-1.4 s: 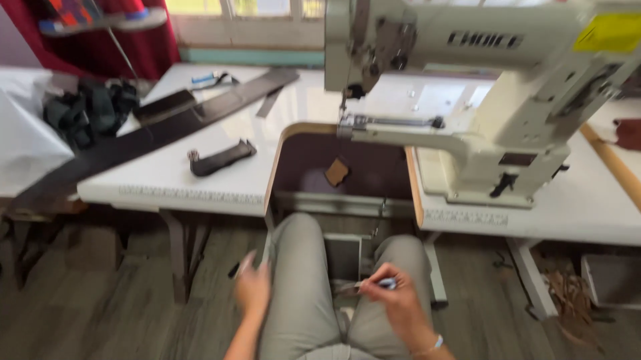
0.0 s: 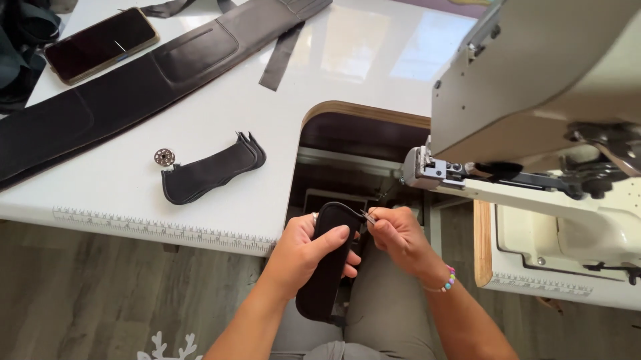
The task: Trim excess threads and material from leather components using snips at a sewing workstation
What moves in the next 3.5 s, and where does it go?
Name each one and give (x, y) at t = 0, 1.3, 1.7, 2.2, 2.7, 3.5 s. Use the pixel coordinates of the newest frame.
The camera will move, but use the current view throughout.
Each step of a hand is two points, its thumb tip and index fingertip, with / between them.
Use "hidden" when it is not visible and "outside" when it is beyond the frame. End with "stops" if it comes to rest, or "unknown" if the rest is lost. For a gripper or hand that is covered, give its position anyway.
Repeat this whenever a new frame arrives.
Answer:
blue-handled thread snips: (370, 218) (346, 215) (342, 236) (324, 232) (275, 171) (347, 246)
black scalloped leather flap: (327, 262) (307, 265) (294, 237) (283, 229) (251, 202) (234, 204)
left hand: (347, 230)/(350, 236) (319, 236)/(323, 242) (289, 216)/(293, 208) (202, 174)/(204, 158) (216, 197)/(216, 181) (210, 220)/(207, 198)
right hand: (379, 221)/(387, 240) (356, 215)/(369, 234) (329, 248)/(326, 245) (305, 236)/(311, 241) (270, 184)/(280, 179) (333, 240)/(327, 241)

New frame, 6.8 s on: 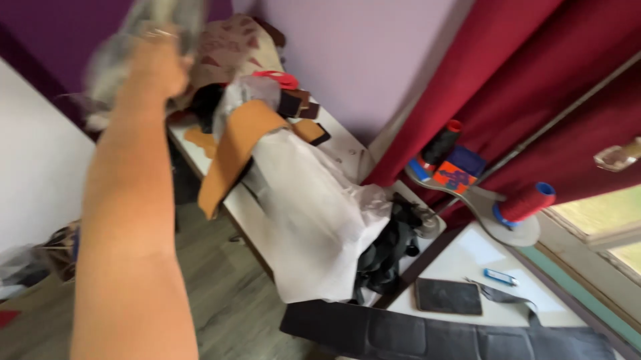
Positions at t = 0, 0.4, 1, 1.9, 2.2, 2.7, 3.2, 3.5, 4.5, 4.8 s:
crumpled grey fabric: (140, 45) (299, 120) hidden hidden hidden hidden hidden hidden hidden hidden
left hand: (187, 60)/(174, 35) (315, 232)/(326, 222) outside outside outside outside outside outside outside outside

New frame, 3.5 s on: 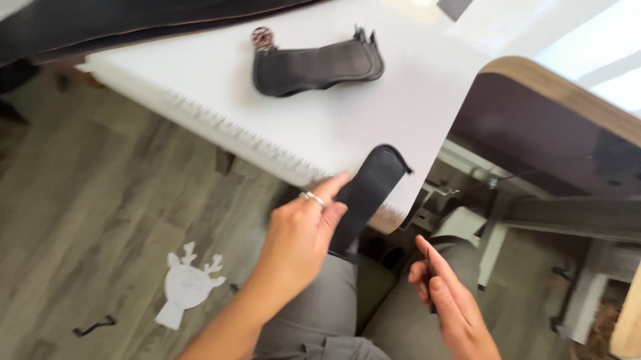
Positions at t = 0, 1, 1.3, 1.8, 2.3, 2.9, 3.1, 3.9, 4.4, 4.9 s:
blue-handled thread snips: (431, 278) (498, 190) (528, 216) (456, 180) (397, 180) (408, 190) (409, 191) (410, 187) (416, 182) (454, 156)
black scalloped leather flap: (366, 198) (382, 187) (370, 170) (387, 147) stops
left hand: (340, 208)/(345, 174) (369, 227)/(385, 188) (362, 185)/(373, 179) (369, 206)/(367, 191) (329, 177)/(340, 160) (329, 176)/(341, 164) (329, 174)/(341, 163) (337, 168)/(343, 162) (332, 170)/(341, 165) (353, 196)/(358, 159)
right hand: (436, 282)/(420, 241) (512, 202)/(501, 199) (553, 212)/(538, 209) (448, 184)/(468, 173) (385, 174)/(392, 168) (388, 188)/(399, 179) (388, 187)/(400, 181) (389, 179)/(401, 179) (403, 177)/(413, 175) (434, 161)/(462, 146)

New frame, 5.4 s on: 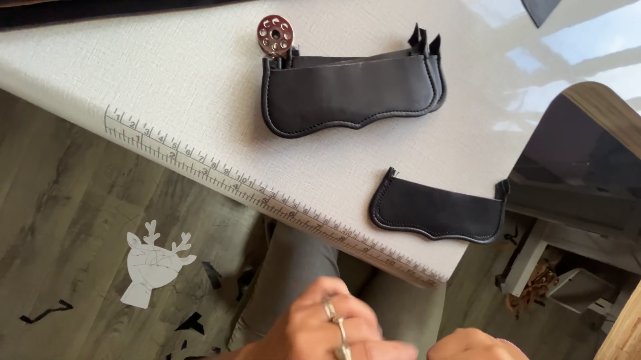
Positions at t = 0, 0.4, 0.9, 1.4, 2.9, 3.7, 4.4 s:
blue-handled thread snips: (489, 295) (459, 351) (464, 243) (459, 240) (452, 237) stops
left hand: (377, 345)/(405, 345) (383, 333)/(375, 314) (383, 285)/(378, 232) (382, 281)/(382, 232) (381, 272)/(379, 232) stops

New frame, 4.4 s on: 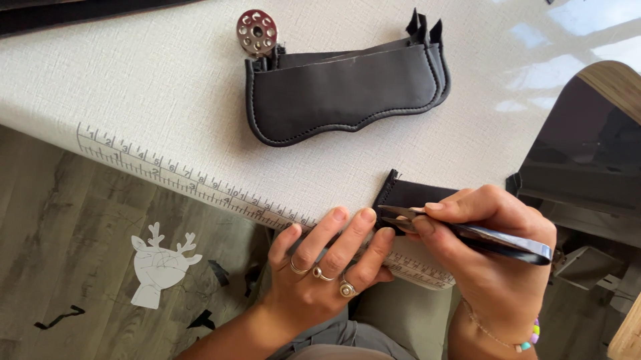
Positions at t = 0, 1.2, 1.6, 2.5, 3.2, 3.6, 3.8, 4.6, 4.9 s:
blue-handled thread snips: (465, 232) (493, 225) (466, 200) (464, 201) (457, 202) stops
right hand: (421, 220)/(438, 217) (452, 229)/(477, 198) (423, 210)/(509, 158) (424, 211)/(498, 184) (417, 212)/(492, 182) stops

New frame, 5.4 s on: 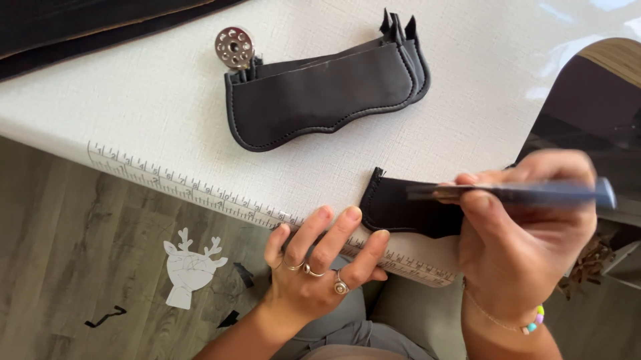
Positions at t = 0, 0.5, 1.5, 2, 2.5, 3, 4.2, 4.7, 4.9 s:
blue-handled thread snips: (509, 194) (465, 235) (456, 231) (455, 235) (456, 230) (454, 229) (452, 227) (592, 293) (546, 266)
left hand: (386, 276)/(384, 233) (388, 273)/(387, 232) (387, 265)/(385, 231) (386, 270)/(386, 231) (387, 268)/(387, 230) (389, 267)/(389, 228) (391, 270)/(388, 228) (382, 278)/(371, 240) (366, 285)/(357, 254)
right hand: (476, 183)/(532, 180) (420, 211)/(448, 213) (410, 211)/(442, 214) (410, 215)/(441, 219) (411, 211)/(442, 214) (408, 208)/(440, 212) (411, 211)/(443, 214) (628, 268)/(568, 263) (533, 239)/(493, 234)

